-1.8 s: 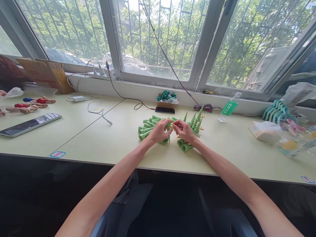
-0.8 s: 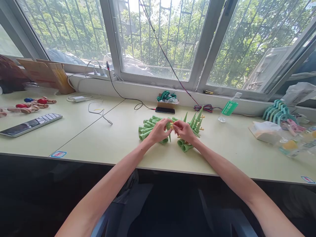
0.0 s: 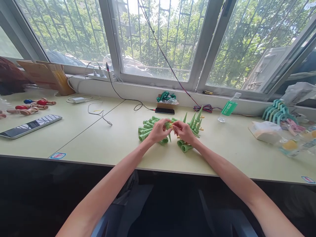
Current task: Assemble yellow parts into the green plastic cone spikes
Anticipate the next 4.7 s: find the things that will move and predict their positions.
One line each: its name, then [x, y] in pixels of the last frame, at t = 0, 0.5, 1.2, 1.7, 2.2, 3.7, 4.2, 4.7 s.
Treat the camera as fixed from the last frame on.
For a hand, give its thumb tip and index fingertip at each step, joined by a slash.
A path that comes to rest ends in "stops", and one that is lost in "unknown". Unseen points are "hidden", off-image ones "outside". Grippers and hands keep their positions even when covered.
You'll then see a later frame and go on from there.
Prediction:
green plastic cone spike: [168, 130] [169, 131] [168, 130] [168, 130] [168, 131] [170, 130] [170, 124] [173, 126]
left hand: [172, 129]/[172, 123] [172, 128]/[172, 123] [172, 129]/[172, 123] [172, 130]/[172, 123] [172, 130]/[173, 124] [170, 122]/[171, 122] [168, 120]/[168, 120] [171, 125]/[172, 126]

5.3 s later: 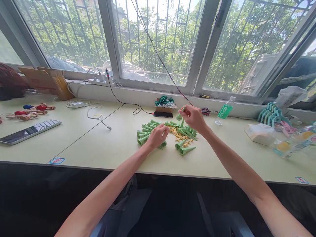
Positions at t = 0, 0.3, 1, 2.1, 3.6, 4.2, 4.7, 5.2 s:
green plastic cone spike: [180, 117] [192, 104] [194, 112] [191, 116] stops
green plastic cone spike: [184, 132] [184, 132] [184, 132] [184, 132] [180, 131] [177, 127] [175, 127] [171, 128]
right hand: [180, 111]/[181, 114] [191, 97]/[192, 101] [195, 107]/[195, 108] [194, 108]/[192, 109] [176, 131]/[175, 128] [180, 122]/[178, 120] [178, 123]/[175, 122] [175, 125]/[174, 122]

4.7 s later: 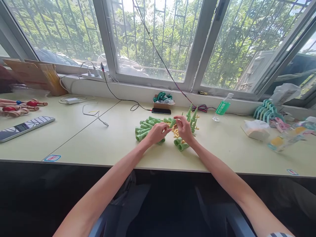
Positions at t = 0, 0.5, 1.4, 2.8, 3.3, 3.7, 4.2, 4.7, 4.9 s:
green plastic cone spike: [173, 124] [170, 125] [169, 130] [167, 132] stops
left hand: [171, 130]/[169, 131] [171, 129]/[167, 131] [171, 129]/[171, 121] [170, 130]/[168, 124] stops
right hand: [176, 120]/[173, 119] [174, 121]/[172, 119] [172, 122]/[169, 122] [172, 128]/[173, 129] [171, 126]/[171, 129] stops

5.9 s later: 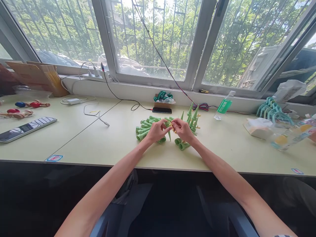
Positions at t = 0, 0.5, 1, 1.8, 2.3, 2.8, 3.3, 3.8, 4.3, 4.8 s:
right hand: [172, 123]/[171, 125] [172, 123]/[172, 124] [171, 124]/[171, 124] [171, 123]/[169, 122] [171, 123]/[169, 123] [171, 123]/[169, 122] stops

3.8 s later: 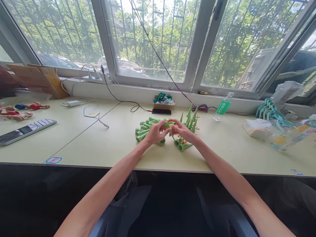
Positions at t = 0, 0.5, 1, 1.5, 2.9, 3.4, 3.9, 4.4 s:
right hand: [172, 125]/[167, 121] [172, 126]/[167, 121] [172, 126]/[167, 121] [172, 126]/[168, 121] [171, 124]/[167, 123] [172, 124]/[169, 129] [172, 125]/[167, 125] [172, 125]/[167, 126]

